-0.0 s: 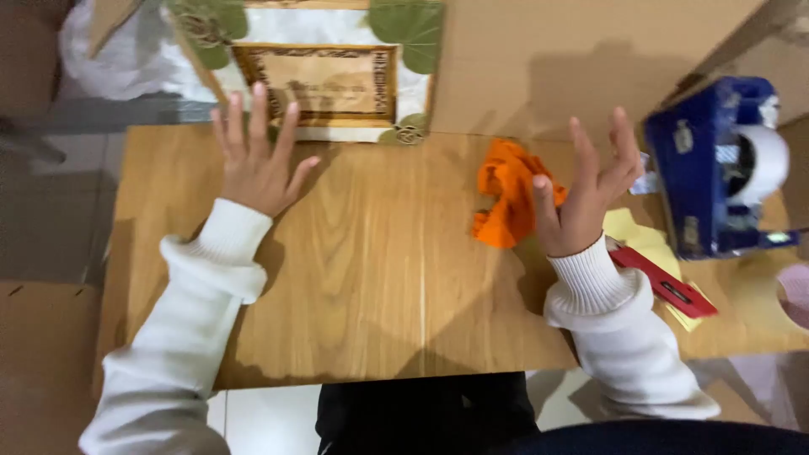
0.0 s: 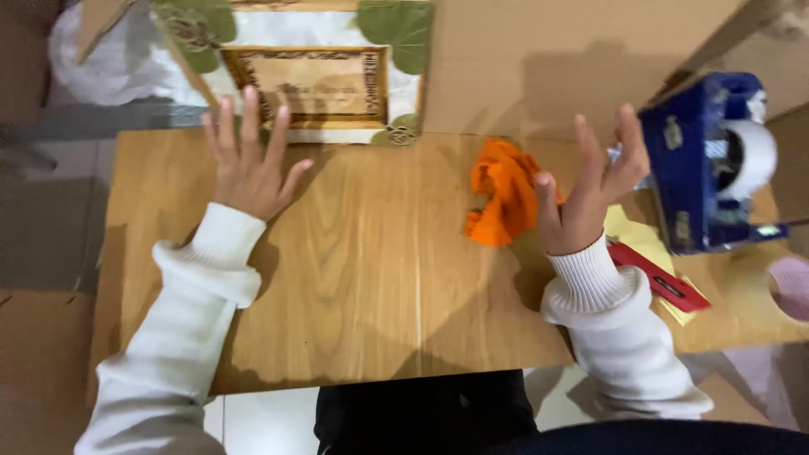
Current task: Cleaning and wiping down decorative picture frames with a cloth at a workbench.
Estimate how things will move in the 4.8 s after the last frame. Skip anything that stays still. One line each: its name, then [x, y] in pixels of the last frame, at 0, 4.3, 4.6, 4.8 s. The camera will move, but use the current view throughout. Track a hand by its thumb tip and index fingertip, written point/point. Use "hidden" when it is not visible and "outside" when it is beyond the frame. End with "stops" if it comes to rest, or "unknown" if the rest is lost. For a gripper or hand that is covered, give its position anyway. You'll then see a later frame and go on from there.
left hand: [315, 160]/[284, 108] [328, 161]/[321, 135] unknown
right hand: [547, 176]/[580, 120] outside outside outside

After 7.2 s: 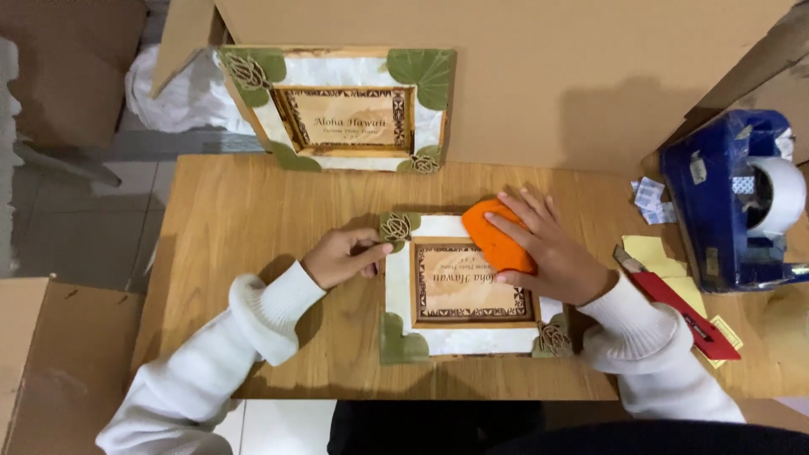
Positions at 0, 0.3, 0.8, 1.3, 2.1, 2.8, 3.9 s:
orange cloth: [498, 234] [490, 233] [465, 237] [435, 268] [414, 244] [414, 275] [408, 290]
left hand: [390, 250]/[382, 260] [384, 247]/[380, 253] [396, 266]/[409, 228] [394, 269]/[410, 230] [396, 287]/[407, 235] [397, 284]/[411, 230] [394, 294]/[410, 232]
right hand: [493, 274]/[485, 218] [496, 260]/[482, 217] [474, 267]/[457, 229] [449, 296]/[429, 265] [422, 279]/[411, 242] [426, 297]/[406, 293] [419, 336]/[387, 290]

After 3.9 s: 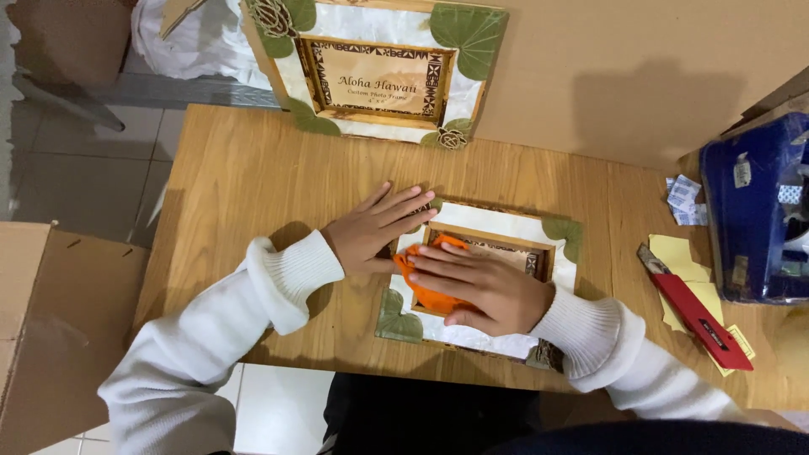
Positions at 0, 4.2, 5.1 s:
orange cloth: [432, 276] [474, 239] [478, 259]
right hand: [440, 323]/[410, 273] [436, 281]/[462, 279] [457, 295]/[481, 290]

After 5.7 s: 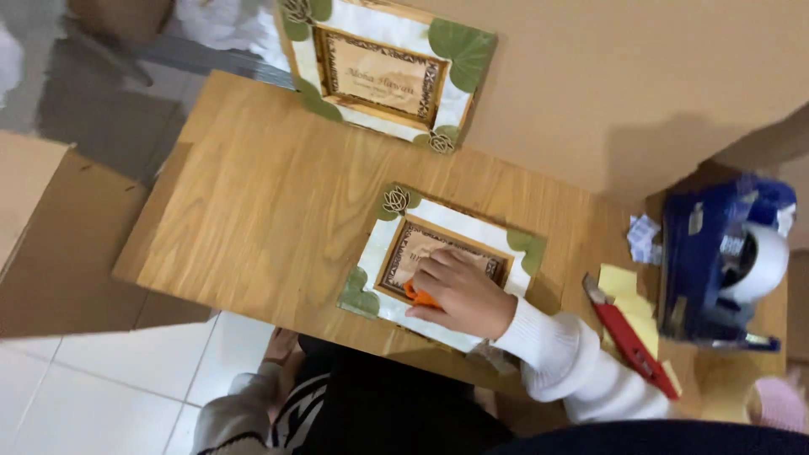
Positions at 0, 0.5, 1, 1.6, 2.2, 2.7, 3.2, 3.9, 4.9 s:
orange cloth: [421, 293] [398, 273] [395, 263] [403, 247] [429, 250] [424, 235] [432, 240] [428, 229] [390, 221]
left hand: [312, 282]/[304, 280] [297, 303]/[293, 297] [281, 299]/[281, 299] [337, 351]/[362, 340] [401, 191]/[415, 178] [411, 188]/[426, 173] [399, 183]/[416, 173] [398, 181]/[418, 166] [387, 163]/[402, 154]
right hand: [406, 305]/[424, 290] [388, 287]/[402, 272] [379, 281]/[396, 260] [387, 287]/[385, 262] [428, 257]/[423, 237] [421, 245]/[418, 226] [429, 252]/[424, 229] [424, 242]/[417, 223] [405, 247]/[384, 227]

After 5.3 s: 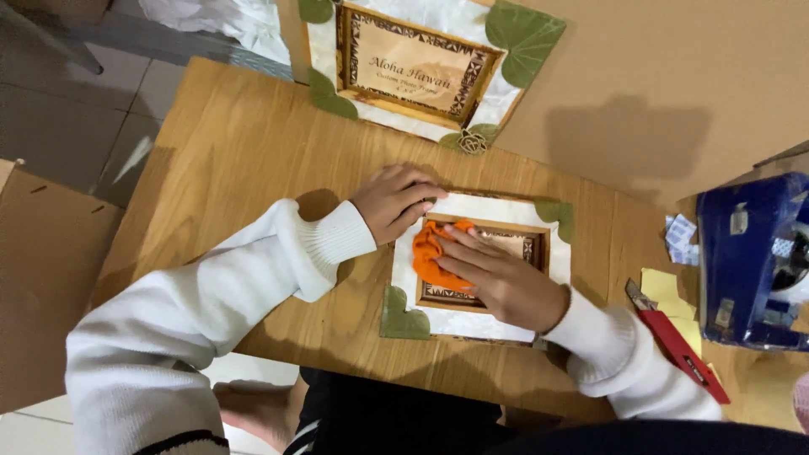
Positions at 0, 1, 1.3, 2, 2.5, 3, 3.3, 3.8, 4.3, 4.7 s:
orange cloth: [440, 255] [535, 288] [536, 241] [470, 233] [455, 253] [481, 256] [439, 294] [453, 256] [463, 251] [456, 252]
left hand: [431, 204]/[448, 194] [433, 207]/[452, 198] [445, 225]/[451, 200] [443, 217]/[454, 199] [440, 222]/[453, 208] [439, 220]/[452, 206] [440, 221]/[454, 207] [442, 224]/[455, 210] [441, 220]/[453, 209] [439, 216]/[458, 206]
right hand: [462, 286]/[439, 263] [575, 295]/[529, 297] [552, 264]/[540, 255] [482, 249]/[475, 240] [473, 272]/[455, 268] [506, 294]/[482, 276] [480, 310]/[459, 312] [468, 276]/[472, 262] [462, 276]/[465, 247] [453, 280]/[455, 254]

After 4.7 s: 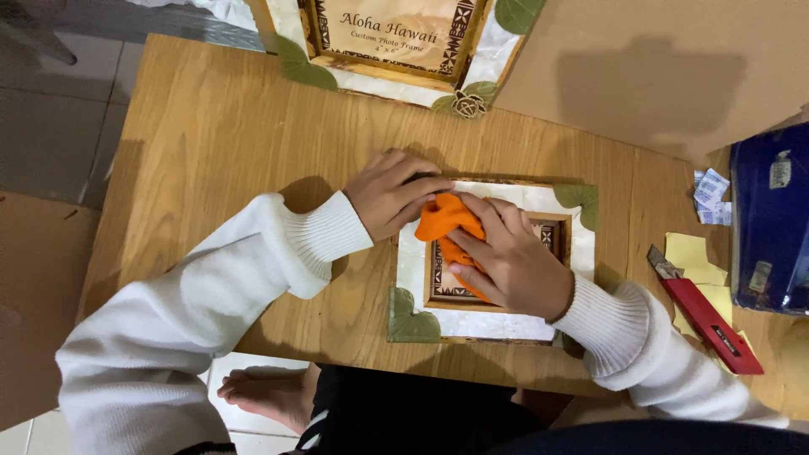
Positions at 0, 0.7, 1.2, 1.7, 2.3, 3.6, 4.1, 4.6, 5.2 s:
orange cloth: [453, 233] [462, 270] [521, 212] [449, 271] [532, 225] [450, 294] [481, 184] [459, 185] [601, 203]
left hand: [432, 194]/[453, 181] [432, 197]/[450, 183] [432, 197]/[450, 183] [435, 198]/[450, 185] [433, 199]/[448, 185] [434, 198]/[448, 182] [438, 237]/[439, 151] [441, 239]/[439, 139] [441, 239]/[442, 139]
right hand: [451, 265]/[452, 234] [503, 301]/[478, 287] [547, 230]/[545, 235] [483, 294]/[457, 282] [535, 259]/[545, 257] [483, 313]/[454, 311] [488, 237]/[454, 222] [461, 238]/[435, 215] [604, 220]/[602, 225]

